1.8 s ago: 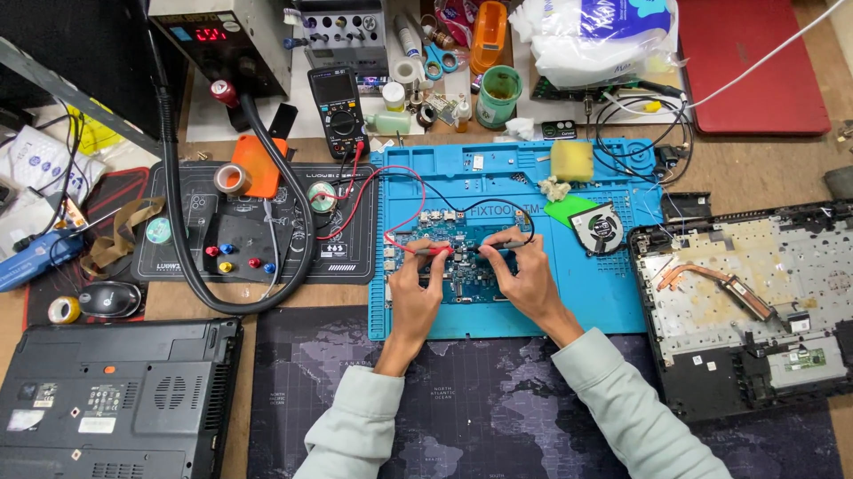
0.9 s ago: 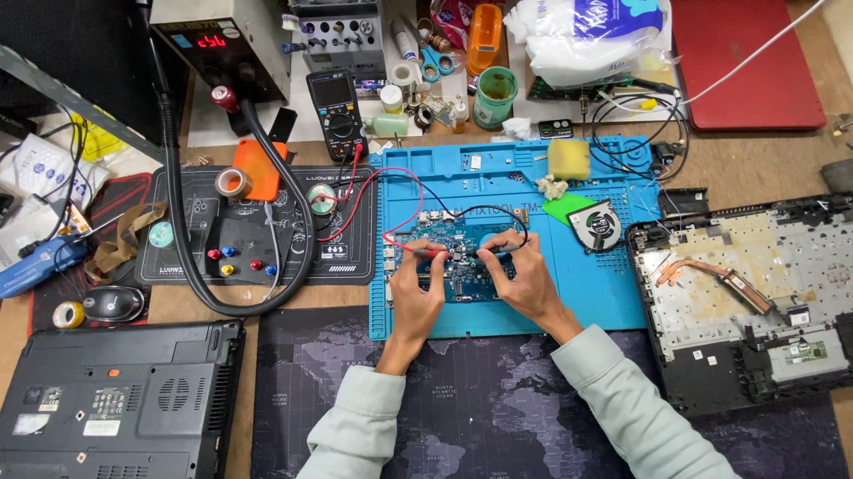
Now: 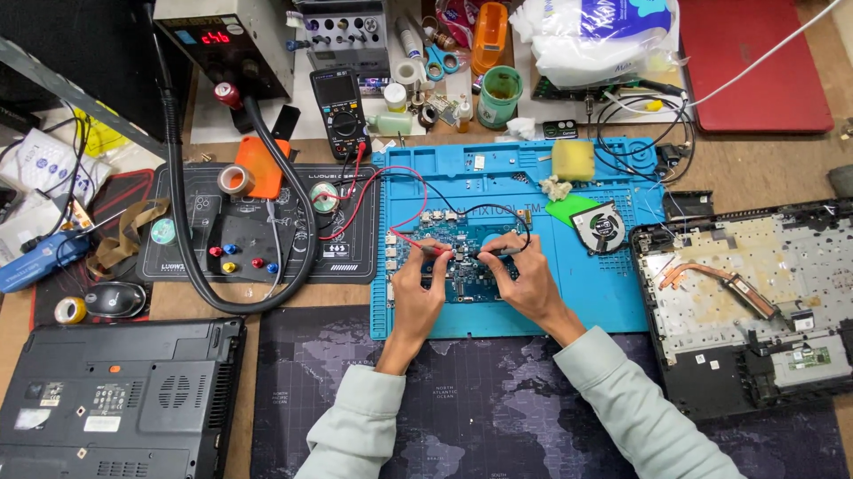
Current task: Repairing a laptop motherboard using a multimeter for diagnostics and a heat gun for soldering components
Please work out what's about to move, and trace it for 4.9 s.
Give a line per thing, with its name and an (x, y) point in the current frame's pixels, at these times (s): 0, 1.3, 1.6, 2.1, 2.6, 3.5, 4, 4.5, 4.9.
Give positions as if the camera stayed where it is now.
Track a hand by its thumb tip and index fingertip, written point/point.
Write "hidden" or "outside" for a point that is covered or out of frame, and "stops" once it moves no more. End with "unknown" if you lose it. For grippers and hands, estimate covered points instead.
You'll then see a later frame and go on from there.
red multimeter probe: (428, 249) (428, 253) (429, 253) (429, 251) (436, 267) (456, 278) (456, 273) (455, 274) (365, 254)
black multimeter probe: (501, 251) (503, 257) (499, 257) (497, 260) (528, 257) (525, 267) (524, 266) (519, 267) (502, 260)
left hand: (444, 254)/(444, 246) (448, 262)/(446, 256) (452, 263)/(450, 258) (450, 260)/(450, 255) (459, 270)/(459, 266) (478, 278)/(478, 274) (477, 276)/(479, 274) (478, 278)/(481, 274) (387, 255)/(386, 250)
right hand: (482, 251)/(483, 254) (484, 261)/(486, 266) (479, 260)/(482, 265) (476, 263)/(477, 268) (511, 254)/(507, 261) (508, 265)/(507, 271) (506, 264)/(504, 272) (502, 266)/(502, 275) (480, 260)/(477, 262)

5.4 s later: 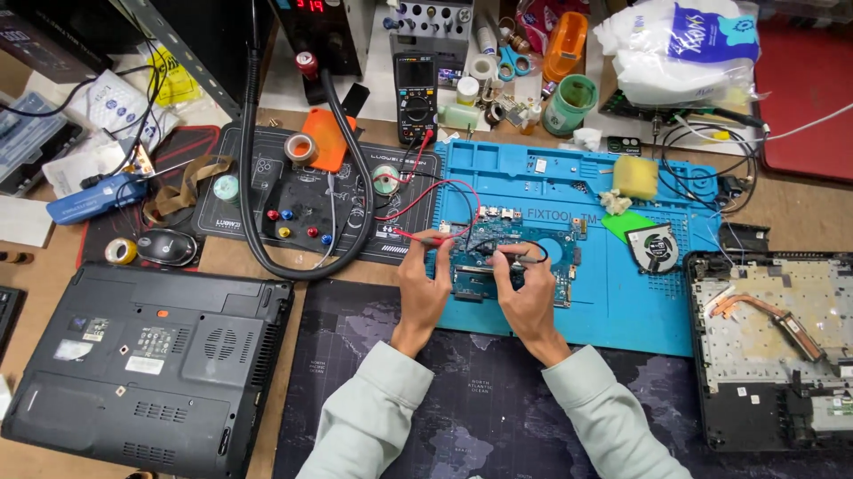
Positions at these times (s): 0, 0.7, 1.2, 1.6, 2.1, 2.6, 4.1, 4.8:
red multimeter probe: (428, 238) (430, 237) (431, 239) (431, 238) (434, 237) (433, 239) (521, 275) (523, 275)
black multimeter probe: (517, 258) (505, 254) (507, 255) (503, 258) (497, 260) (499, 261) (601, 279) (600, 278)
left hand: (447, 240)/(447, 237) (451, 241)/(452, 238) (452, 241)/(453, 239) (452, 240)/(451, 239) (452, 241)/(453, 240) (453, 240)/(454, 239) (547, 279)/(550, 278) (548, 279)/(551, 277)
right hand: (499, 252)/(497, 253) (494, 253)/(492, 254) (495, 251)/(489, 253) (490, 254)/(488, 254) (487, 258)/(488, 257) (488, 259)/(487, 257) (594, 276)/(584, 277) (593, 276)/(584, 275)

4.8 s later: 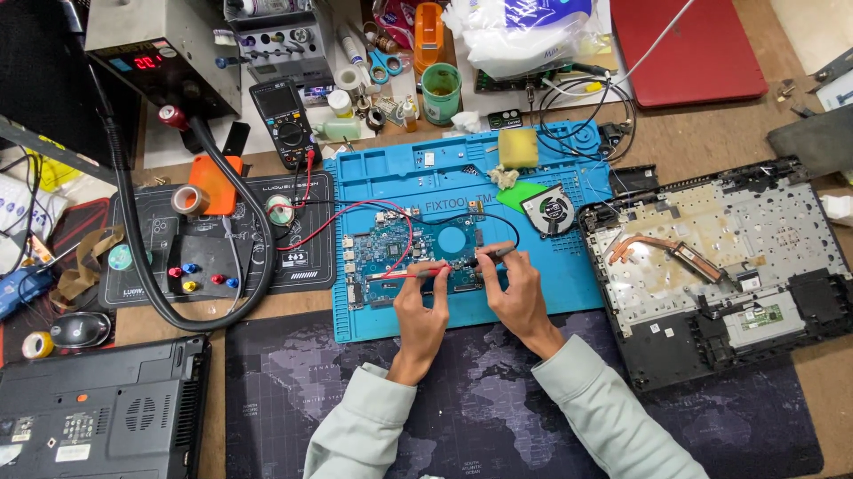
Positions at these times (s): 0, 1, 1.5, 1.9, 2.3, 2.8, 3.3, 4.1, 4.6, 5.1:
red multimeter probe: (417, 273) (419, 275) (437, 276) (439, 275) (440, 277) (444, 276) (401, 272) (412, 285) stops
black multimeter probe: (492, 257) (505, 255) (508, 255) (506, 255) (510, 255) (509, 256) (492, 263) (485, 268) stops
left hand: (441, 270)/(443, 268) (441, 270)/(442, 264) (457, 270)/(458, 266) (459, 271)/(460, 266) (461, 271)/(460, 268) (465, 272)/(465, 267) (421, 267)/(419, 261) (430, 280)/(428, 275) stops
right hand: (485, 256)/(477, 257) (497, 253)/(491, 260) (504, 249)/(497, 260) (502, 250)/(495, 258) (505, 250)/(498, 259) (506, 249)/(499, 259) (480, 260)/(476, 261) (474, 268)/(469, 266) stops

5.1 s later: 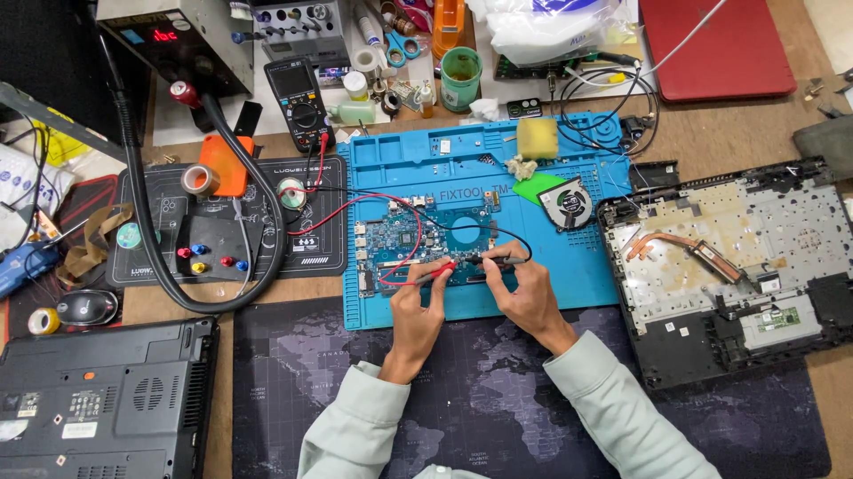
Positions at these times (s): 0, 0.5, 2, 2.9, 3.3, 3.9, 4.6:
red multimeter probe: (428, 274) (430, 276) (408, 272) (387, 265) (387, 264) (385, 263) (368, 264)
black multimeter probe: (498, 259) (500, 259) (502, 255) (466, 246) (467, 247) (464, 242) (437, 252)
left hand: (446, 271)/(446, 267) (450, 271)/(451, 266) (425, 266)/(423, 261) (410, 261)/(406, 256) (411, 261)/(409, 256) (408, 260)/(407, 257) (387, 263)/(388, 248)
right hand: (489, 260)/(484, 256) (488, 257)/(484, 254) (491, 255)/(485, 252) (454, 249)/(453, 246) (455, 249)/(453, 247) (452, 243)/(449, 243) (435, 249)/(423, 257)

